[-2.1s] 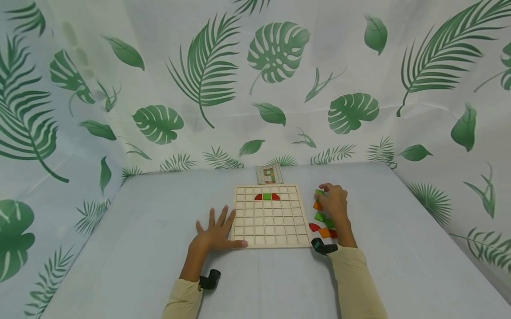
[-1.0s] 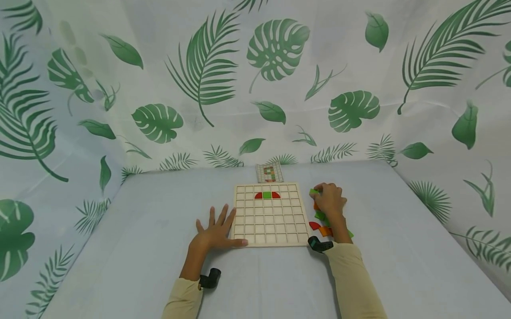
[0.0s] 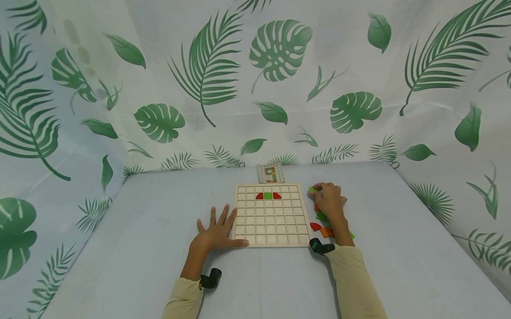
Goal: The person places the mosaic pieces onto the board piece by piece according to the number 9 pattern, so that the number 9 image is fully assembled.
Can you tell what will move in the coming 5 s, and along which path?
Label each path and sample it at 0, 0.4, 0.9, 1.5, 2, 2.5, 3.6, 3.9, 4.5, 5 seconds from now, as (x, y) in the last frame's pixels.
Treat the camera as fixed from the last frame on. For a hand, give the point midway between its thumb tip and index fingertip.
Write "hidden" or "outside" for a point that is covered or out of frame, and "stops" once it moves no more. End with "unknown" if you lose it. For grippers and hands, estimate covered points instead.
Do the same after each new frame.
green square mosaic tile: (312, 190) (308, 189) (297, 191) (288, 195) (276, 197) (267, 200) (259, 202) stops
right hand: (321, 190) (315, 189) (304, 191) (295, 195) (282, 198) (272, 199) (266, 201) (267, 201) (268, 201) (272, 198)

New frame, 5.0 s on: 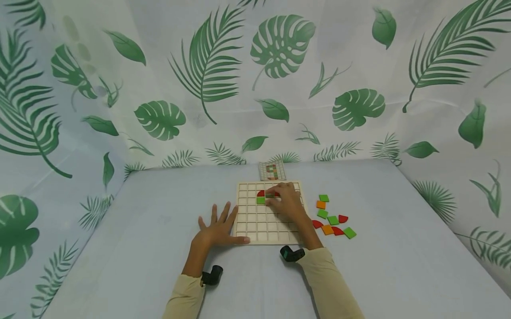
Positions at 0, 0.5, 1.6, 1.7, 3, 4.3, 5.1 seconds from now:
green square mosaic tile: (323, 198) (323, 198) hidden hidden (325, 198) (325, 195) (313, 193)
right hand: (274, 196) (285, 193) (325, 190) (328, 192) (331, 197) (332, 195) (320, 193)

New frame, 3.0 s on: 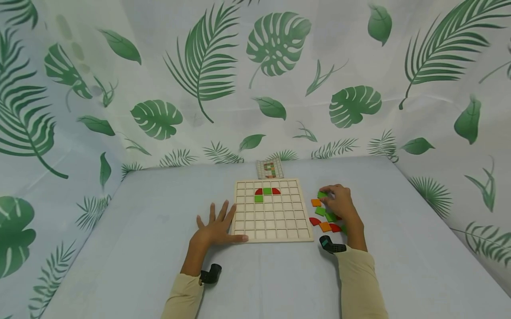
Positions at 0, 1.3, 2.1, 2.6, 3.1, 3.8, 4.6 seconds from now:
green square mosaic tile: (323, 195) (322, 192) (311, 191) (298, 193) (288, 193) (280, 197) (277, 199)
right hand: (329, 195) (329, 192) (318, 191) (305, 192) (295, 194) (287, 196) (284, 197)

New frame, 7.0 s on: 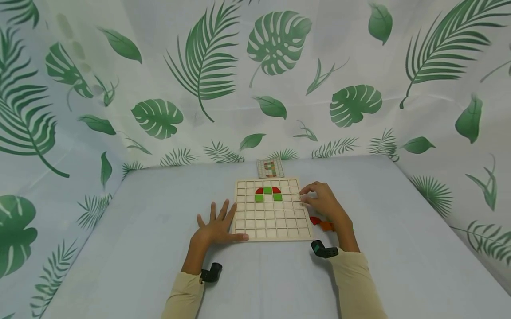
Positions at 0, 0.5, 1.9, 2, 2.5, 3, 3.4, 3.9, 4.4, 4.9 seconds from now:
red quarter-circle mosaic tile: (341, 215) (341, 215) (337, 207) (337, 207) (336, 206) (336, 206) (335, 205) (333, 203) (321, 197) (301, 196)
right hand: (309, 196) (332, 201) (345, 209) (346, 208) (346, 209) (346, 208) (345, 207) (342, 204) (331, 199) (312, 197)

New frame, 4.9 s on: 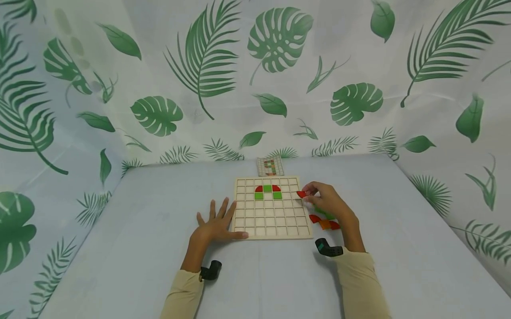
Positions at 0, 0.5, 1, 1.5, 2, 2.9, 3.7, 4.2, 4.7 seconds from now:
red quarter-circle mosaic tile: (301, 194) (282, 197) (272, 201) (264, 203) (260, 203) stops
right hand: (312, 195) (291, 198) (281, 202) (274, 205) stops

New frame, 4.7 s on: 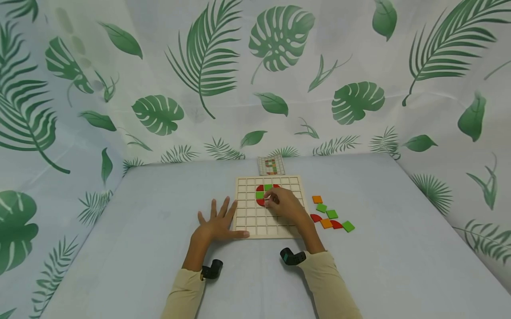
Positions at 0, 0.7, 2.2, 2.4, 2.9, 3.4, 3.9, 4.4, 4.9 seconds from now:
green square mosaic tile: (322, 208) (322, 208) (320, 207) (321, 205) (321, 204) (321, 204) (321, 202) (311, 199) (296, 200)
right hand: (273, 201) (288, 196) (329, 207) (329, 205) (329, 205) (329, 206) (328, 203) (319, 200) (303, 201)

